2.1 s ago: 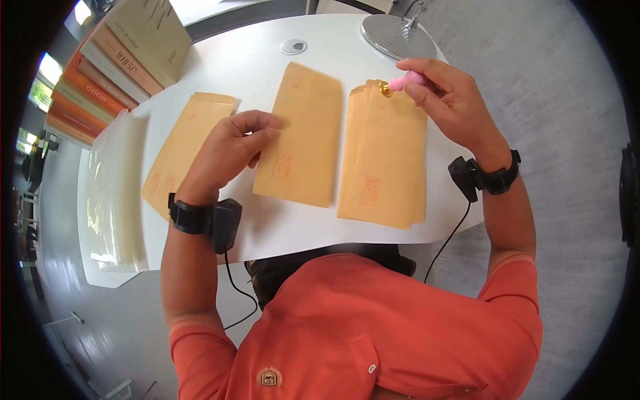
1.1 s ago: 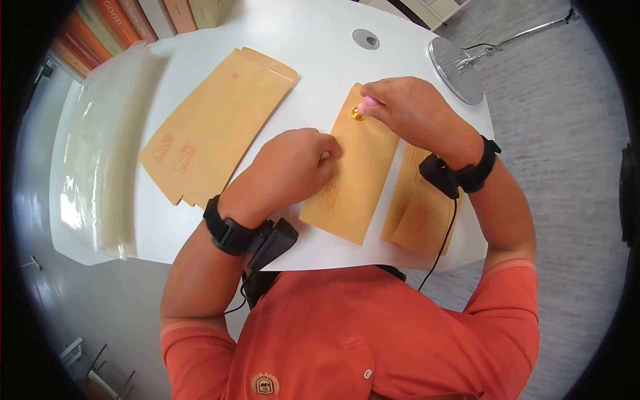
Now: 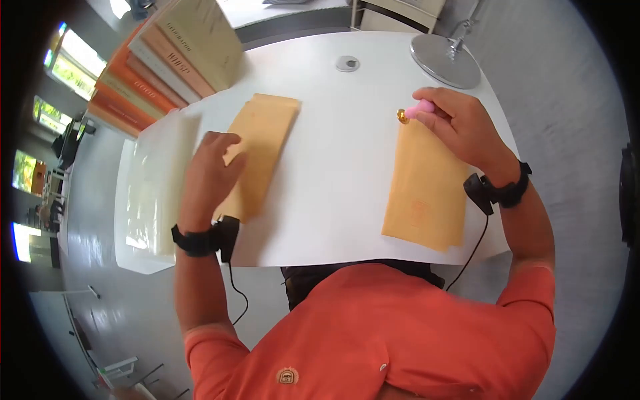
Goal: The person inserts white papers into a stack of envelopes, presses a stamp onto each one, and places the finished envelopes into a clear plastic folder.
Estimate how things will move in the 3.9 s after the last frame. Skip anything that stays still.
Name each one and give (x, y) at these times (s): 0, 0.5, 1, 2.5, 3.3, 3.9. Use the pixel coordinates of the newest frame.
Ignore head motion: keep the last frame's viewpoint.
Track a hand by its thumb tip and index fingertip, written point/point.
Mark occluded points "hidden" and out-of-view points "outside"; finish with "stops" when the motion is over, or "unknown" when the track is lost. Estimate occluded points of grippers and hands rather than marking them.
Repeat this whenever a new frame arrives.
pink-handled brass stamp: (415, 111) (456, 118) (391, 112) (400, 108) (411, 113) (343, 119)
brown paper envelope: (433, 178) (426, 174) (355, 170) (257, 151) (247, 153) (247, 153)
brown paper envelope: hidden hidden (430, 177) (430, 177) (354, 153) (336, 174)
left hand: (244, 153)/(239, 142) (398, 170)/(396, 145) (329, 167)/(332, 159) (235, 149)/(236, 142) (332, 148)/(338, 140) (321, 172)/(323, 166)
right hand: (419, 114)/(419, 99) (459, 123)/(462, 106) (396, 115)/(393, 97) (403, 109)/(401, 93) (412, 116)/(417, 100) (350, 120)/(346, 109)

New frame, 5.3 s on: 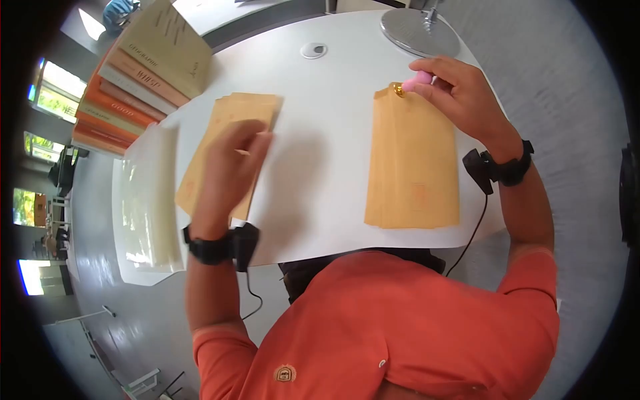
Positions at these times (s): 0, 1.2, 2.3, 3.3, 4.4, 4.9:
pink-handled brass stamp: (412, 84) (317, 108) (365, 97) (433, 101) (311, 115) (321, 113)
brown paper envelope: (426, 160) (335, 168) (293, 165) (235, 163) stops
brown paper envelope: hidden (431, 165) (431, 165) (381, 157) (337, 167) (336, 167)
left hand: (265, 140)/(262, 128) (302, 164)/(309, 158) (262, 163)/(268, 154) (356, 150)/(357, 134) (307, 167)/(310, 156) (305, 167)/(310, 156)
right hand: (417, 89)/(416, 70) (323, 108)/(318, 93) (366, 99)/(363, 84) (437, 107)/(437, 86) (312, 111)/(310, 103) (325, 108)/(317, 100)

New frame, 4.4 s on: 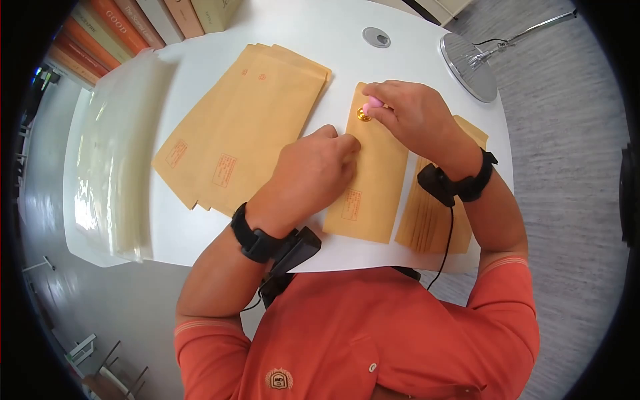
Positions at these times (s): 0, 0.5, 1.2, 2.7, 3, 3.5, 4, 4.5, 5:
pink-handled brass stamp: (369, 108) (382, 111) (501, 144) (378, 113) (374, 109) (426, 114) (465, 121) (498, 125) (432, 127)
brown paper envelope: (370, 170) (368, 169) (266, 128) (266, 128) (266, 128) (266, 128) hidden hidden hidden
brown paper envelope: (455, 195) (455, 195) (455, 195) (377, 172) (377, 174) (379, 223) (307, 136) (273, 103) (273, 103)
brown paper envelope: hidden hidden hidden (450, 194) (450, 194) (450, 194) (450, 194) (457, 191) (368, 175)
left hand: (345, 162)/(351, 151) (346, 163)/(353, 152) (436, 176)/(423, 133) (365, 200)/(382, 170) (368, 209)/(387, 171) (353, 273)/(381, 249) (233, 197)/(285, 150) (445, 234)/(463, 215) (373, 198)/(377, 183)
right hand: (374, 105)/(370, 95) (390, 109)/(382, 95) (503, 150)/(506, 131) (382, 109)/(377, 99) (378, 107)/(373, 95) (432, 117)/(429, 98) (468, 124)/(470, 100) (501, 134)/(505, 113) (441, 130)/(439, 111)

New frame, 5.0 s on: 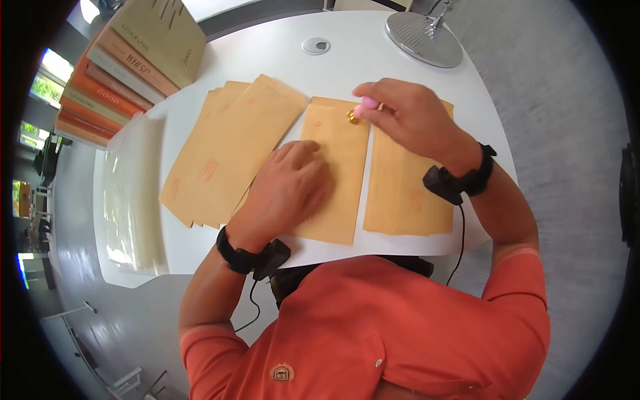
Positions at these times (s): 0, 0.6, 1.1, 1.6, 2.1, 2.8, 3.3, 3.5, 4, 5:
pink-handled brass stamp: (361, 110) (317, 117) (328, 110) (414, 105) (448, 105) (331, 117) (311, 115) (310, 115) (386, 76) (402, 110)
brown paper envelope: (330, 172) (330, 179) (333, 172) (288, 149) (258, 148) (258, 148) (258, 148) (258, 148) (258, 148) hidden
brown paper envelope: (420, 172) (420, 172) (420, 172) (420, 172) (421, 169) (336, 170) (338, 175) (337, 173) (299, 162) (292, 154)
brown paper envelope: hidden hidden hidden hidden hidden (417, 168) (417, 168) (417, 168) (417, 168) (361, 176)
left hand: (325, 191)/(325, 177) (311, 167)/(289, 142) (337, 185)/(314, 149) (323, 181)/(331, 157) (409, 210)/(419, 182) (322, 207)/(331, 183) (317, 208)/(326, 182) (317, 208)/(326, 182) (278, 191)/(281, 177) (357, 223)/(353, 185)
right hand: (369, 109)/(364, 92) (319, 113)/(315, 106) (330, 108)/(326, 97) (419, 108)/(415, 88) (451, 109)/(450, 92) (334, 111)/(328, 103) (310, 112)/(308, 104) (310, 112)/(308, 105) (386, 80)/(384, 62) (406, 113)/(403, 96)

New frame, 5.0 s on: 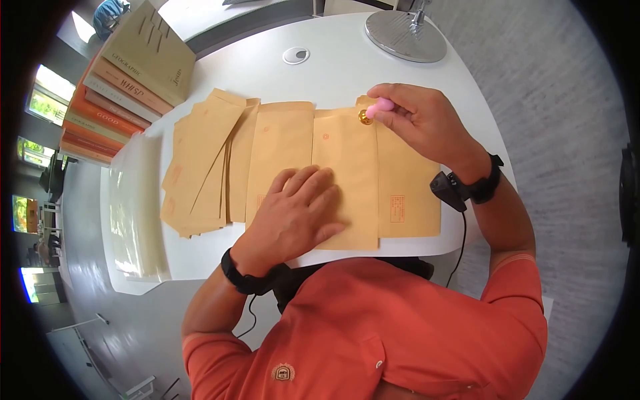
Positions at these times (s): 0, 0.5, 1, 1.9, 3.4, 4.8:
pink-handled brass stamp: (375, 110) (316, 128) (315, 130) (370, 82) (338, 130) (369, 97)
brown paper envelope: (346, 180) (337, 185) (337, 187) (243, 169) (256, 167) hidden
brown paper envelope: (408, 175) (408, 175) (408, 175) (408, 175) (338, 186) (267, 158)
left hand: (340, 227)/(334, 189) (325, 228)/(320, 195) (328, 235)/(324, 194) (210, 202)/(211, 175) (313, 249)/(327, 230) (244, 216)/(258, 187)
right hand: (378, 113)/(375, 96) (318, 125)/(313, 115) (313, 128)/(313, 121) (369, 86)/(367, 66) (341, 130)/(335, 113) (368, 100)/(365, 84)

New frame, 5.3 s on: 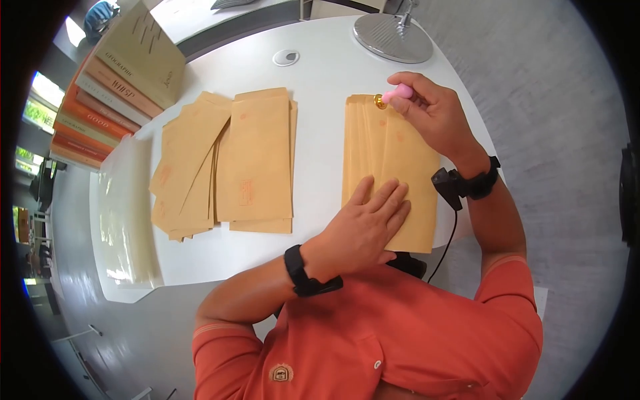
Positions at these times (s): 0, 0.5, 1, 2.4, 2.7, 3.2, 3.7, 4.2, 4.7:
pink-handled brass stamp: (393, 96) (364, 108) (314, 125) (374, 89) (397, 96) (344, 118) (301, 131) (328, 89) (355, 101)
brown paper envelope: (409, 182) (325, 174) (326, 179) (256, 149) (256, 149) (256, 149) (256, 149) (256, 149) hidden
brown paper envelope: hidden (398, 171) (398, 171) (398, 171) (405, 176) (325, 180) (319, 191) (323, 171) (250, 161)
left hand: (389, 254)/(404, 203) (310, 230)/(317, 209) (308, 238)/(321, 209) (353, 234)/(359, 186) (386, 247)/(394, 202) (301, 232)/(310, 212) (300, 236)/(305, 215) (302, 219)/(313, 191) (247, 234)/(259, 193)
right hand: (392, 98)/(392, 82) (366, 109)/(364, 94) (315, 126)/(310, 113) (375, 94)/(373, 77) (395, 101)/(394, 84) (345, 121)/(340, 107) (301, 133)/(297, 120) (329, 95)/(324, 79) (355, 107)/(353, 91)

